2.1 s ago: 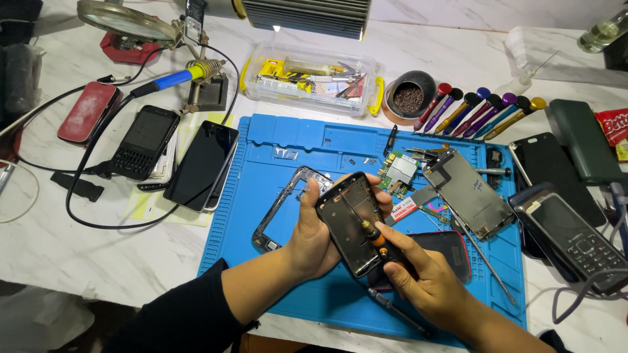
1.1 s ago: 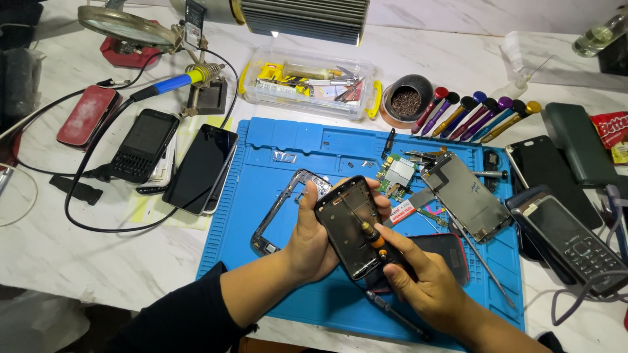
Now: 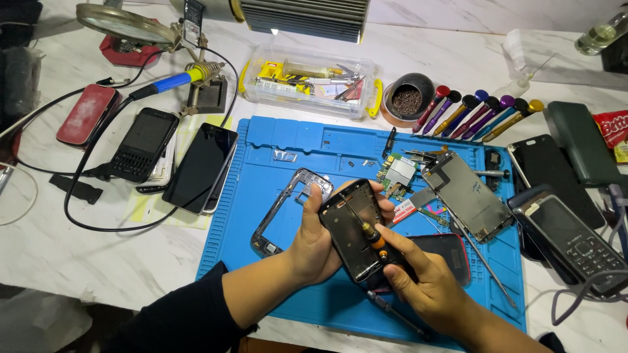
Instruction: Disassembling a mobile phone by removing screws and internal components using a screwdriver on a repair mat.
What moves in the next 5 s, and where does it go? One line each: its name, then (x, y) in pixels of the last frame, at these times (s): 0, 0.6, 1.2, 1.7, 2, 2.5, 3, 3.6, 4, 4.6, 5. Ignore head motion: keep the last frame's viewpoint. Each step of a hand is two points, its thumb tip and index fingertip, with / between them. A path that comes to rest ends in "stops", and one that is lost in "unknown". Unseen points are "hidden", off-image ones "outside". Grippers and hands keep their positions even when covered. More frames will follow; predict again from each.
black phone frame with metal plate: (355, 229) (355, 230) (357, 231) (355, 231) (356, 232) (355, 232) (356, 233) (356, 234) (356, 232) (349, 215) (362, 238)
orange and black electric screwdriver: (394, 260) (393, 262) (391, 268) (388, 267) (390, 267) (389, 269) (387, 271) (388, 269) (387, 271) (427, 239) (422, 234)
left hand: (312, 185)/(378, 191) (311, 186)/(377, 191) (313, 187)/(379, 192) (312, 186)/(378, 191) (313, 186)/(381, 192) (312, 188)/(380, 193) (314, 190)/(383, 195) (317, 188)/(384, 194) (314, 184)/(380, 191) (304, 172)/(352, 167) (298, 283)/(348, 201)
right hand: (389, 268)/(380, 226) (386, 270)/(377, 227) (384, 278)/(372, 237) (383, 277)/(371, 236) (383, 278)/(372, 235) (384, 279)/(372, 237) (380, 283)/(368, 240) (383, 280)/(371, 238) (381, 282)/(369, 240) (425, 253)/(421, 215) (412, 248)/(411, 210)

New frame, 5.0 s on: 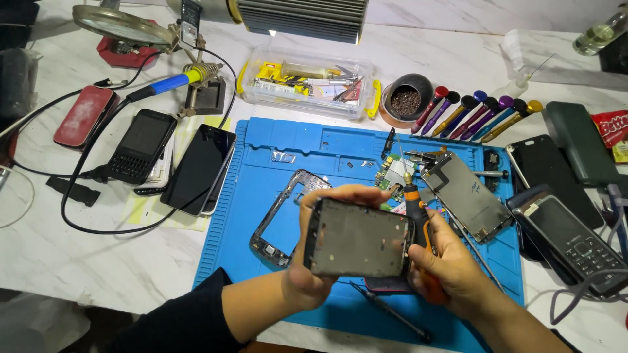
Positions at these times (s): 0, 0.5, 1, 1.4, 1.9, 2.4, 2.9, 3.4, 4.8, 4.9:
black phone frame with metal plate: (358, 239) (379, 264) (313, 170) (291, 170) (286, 175) stops
orange and black electric screwdriver: (420, 235) (454, 221) (434, 235) (412, 251) (407, 256) (407, 257) (407, 258) (407, 258) (403, 261) (402, 261)
left hand: (294, 284)/(344, 202) (354, 201)/(414, 261) (345, 198)/(355, 159) (278, 193)/(335, 164) (259, 202)/(331, 151) (261, 205)/(334, 160) (261, 205)/(334, 160) (261, 202)/(333, 159) (264, 198)/(334, 158) (264, 198)/(336, 159)
right hand: (410, 249)/(409, 211) (429, 248)/(439, 212) (420, 244)/(427, 214) (402, 260)/(396, 240) (397, 265)/(388, 245) (397, 265)/(385, 249) (395, 265)/(383, 250) (397, 266)/(382, 248) (392, 271)/(379, 254) (391, 272)/(377, 252)

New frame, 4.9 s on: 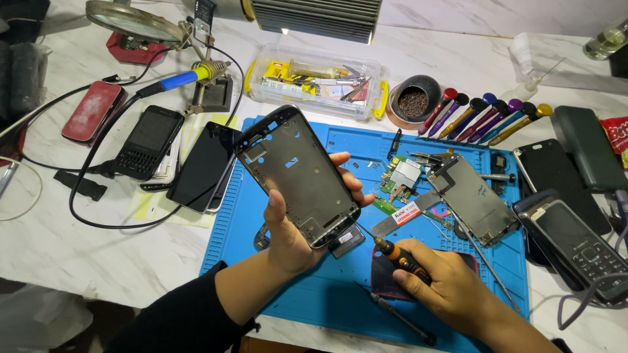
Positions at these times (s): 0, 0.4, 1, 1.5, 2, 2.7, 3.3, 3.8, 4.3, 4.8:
black phone frame with metal plate: (297, 176) (302, 176) (300, 175) (300, 174) (304, 174) (325, 169) (343, 181) (345, 185) stops
orange and black electric screwdriver: (408, 262) (403, 271) (405, 266) (407, 266) (406, 268) (399, 283) (404, 274) stops
left hand: (274, 196)/(345, 158) (269, 187)/(349, 163) (266, 185)/(348, 160) (269, 182)/(350, 159) (269, 181)/(353, 163) (294, 159)/(373, 169) (318, 163)/(381, 197) (321, 164)/(381, 186) (323, 163)/(383, 186) (324, 163)/(385, 207)
right hand: (396, 272)/(383, 253) (390, 280)/(377, 259) (394, 275)/(379, 257) (396, 274)/(379, 252) (395, 276)/(380, 254) (388, 291)/(376, 275) (391, 285)/(381, 266) (390, 286)/(381, 269) (390, 287)/(382, 273) (390, 286)/(382, 274)

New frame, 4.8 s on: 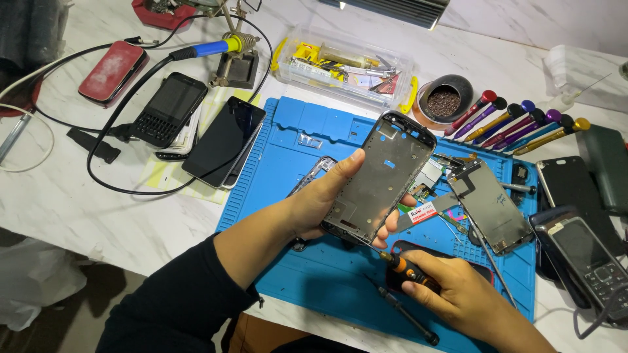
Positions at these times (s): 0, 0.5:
left hand: (360, 151)/(414, 203) (351, 140)/(408, 190)

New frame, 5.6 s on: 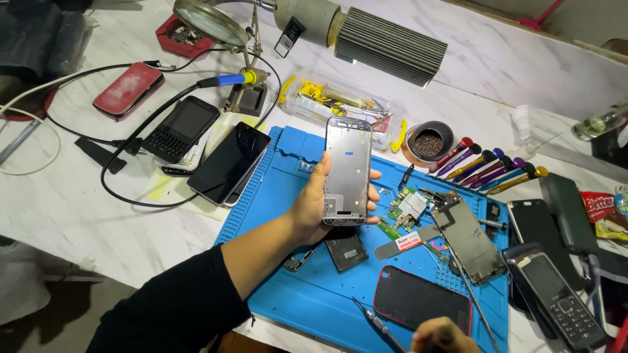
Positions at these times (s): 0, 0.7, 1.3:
black phone frame with metal plate: (346, 172) (364, 189) (365, 188)
orange and black electric screwdriver: (443, 338) (434, 283) (426, 281)
left hand: (324, 152)/(379, 176) (348, 170)/(392, 197) (346, 169)/(394, 198)
right hand: (432, 336)/(418, 336) (419, 285)/(419, 273) (417, 291)/(421, 270)

